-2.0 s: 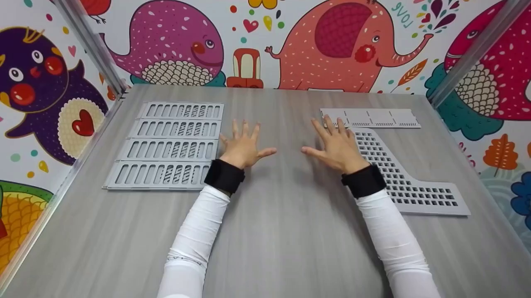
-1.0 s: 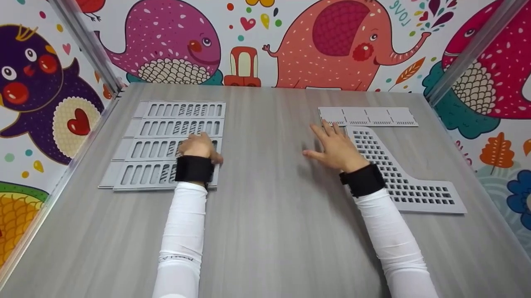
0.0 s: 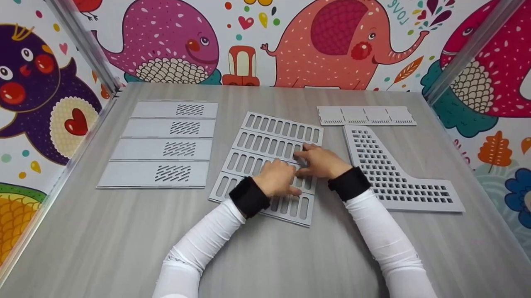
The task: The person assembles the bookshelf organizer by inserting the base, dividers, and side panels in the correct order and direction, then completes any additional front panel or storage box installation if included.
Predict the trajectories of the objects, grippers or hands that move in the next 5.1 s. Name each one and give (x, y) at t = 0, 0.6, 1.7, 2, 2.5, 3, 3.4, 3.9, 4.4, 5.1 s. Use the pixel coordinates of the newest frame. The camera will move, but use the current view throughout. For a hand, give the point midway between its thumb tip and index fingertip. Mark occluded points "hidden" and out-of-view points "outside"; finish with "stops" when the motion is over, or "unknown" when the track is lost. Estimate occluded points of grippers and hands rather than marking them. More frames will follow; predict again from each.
gray L-shaped lattice divider: (384, 171) (384, 171) (384, 168) (384, 158) (362, 96) (346, 98) (346, 97) (345, 97) (339, 95) (316, 94)
left hand: (295, 187) (271, 175) stops
right hand: (295, 168) (302, 167) (375, 157) (382, 141) (372, 83) (359, 85) (359, 85) (355, 97) (350, 103) (332, 96)

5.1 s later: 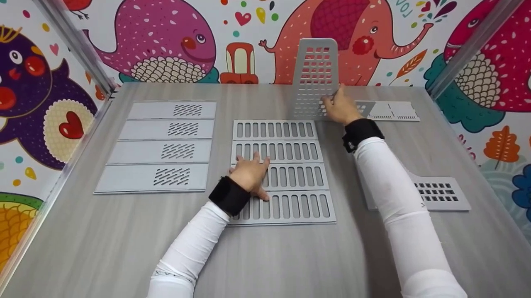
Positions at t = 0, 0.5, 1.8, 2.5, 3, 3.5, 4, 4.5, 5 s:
gray L-shaped lattice divider: (318, 92) (317, 91) (292, 90) (267, 91) (268, 92) (262, 92) (257, 92) (258, 85) (258, 85)
right hand: (334, 93) (361, 105) (336, 112) (320, 114) (318, 126) (316, 126) (315, 127) (306, 157) (320, 145)

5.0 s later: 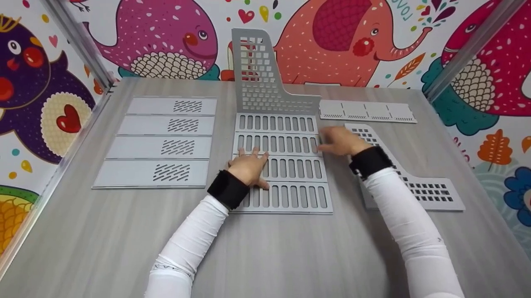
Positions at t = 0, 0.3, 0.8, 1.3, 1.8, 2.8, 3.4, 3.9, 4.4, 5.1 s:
gray L-shaped lattice divider: (394, 173) (394, 173) (386, 165) (379, 134) (363, 107) (348, 103) (342, 103) (338, 103) (334, 103) (305, 103)
right hand: (319, 144) (367, 151) (374, 155) (380, 114) (373, 91) (359, 104) (351, 110) (349, 111) (344, 112) (322, 114)

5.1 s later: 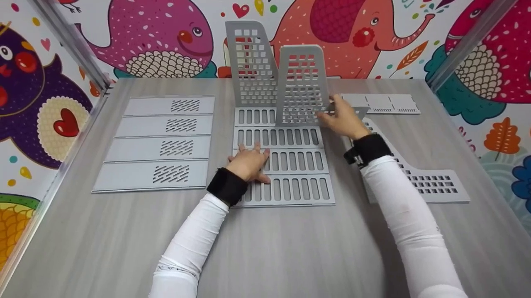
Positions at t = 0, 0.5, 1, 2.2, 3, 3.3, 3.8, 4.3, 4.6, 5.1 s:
gray L-shaped lattice divider: (304, 99) (303, 94) (275, 97) (259, 97) stops
gray L-shaped lattice divider: (402, 174) (402, 174) (402, 174) (402, 174) (402, 174) (402, 174) (387, 161) (389, 141) (382, 120) (367, 118)
right hand: (322, 109) (353, 115) (330, 122) (317, 133) (327, 143) (377, 146) (386, 151) (393, 121) (392, 107) (379, 106)

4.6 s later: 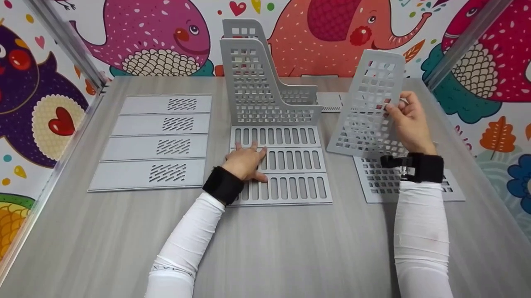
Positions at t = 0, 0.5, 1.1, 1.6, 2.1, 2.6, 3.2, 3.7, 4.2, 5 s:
gray L-shaped lattice divider: (373, 118) (358, 117) (342, 118) (316, 119) (315, 120) (297, 119) (289, 118) stops
right hand: (388, 106) (376, 105) (348, 111) (324, 116) (360, 141) (348, 142) (339, 142) stops

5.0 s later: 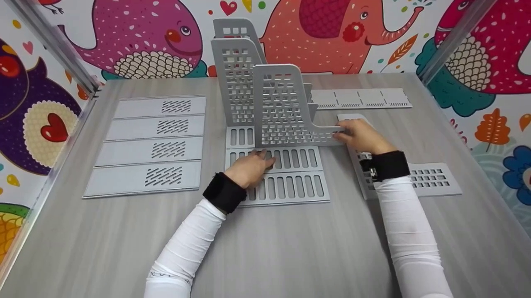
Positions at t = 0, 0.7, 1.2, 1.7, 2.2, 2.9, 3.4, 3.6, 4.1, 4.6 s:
gray L-shaped lattice divider: (284, 118) (258, 119) (258, 117) (258, 118) (255, 119) (252, 120) (251, 121) (253, 111) stops
gray L-shaped lattice divider: (368, 161) (368, 161) (368, 161) (368, 161) (368, 161) (368, 161) (368, 161) (368, 161) (368, 161) (382, 158)
right hand: (334, 140) (312, 141) (322, 147) (319, 160) (317, 159) (316, 158) (316, 157) (323, 156) (366, 144) (371, 140)

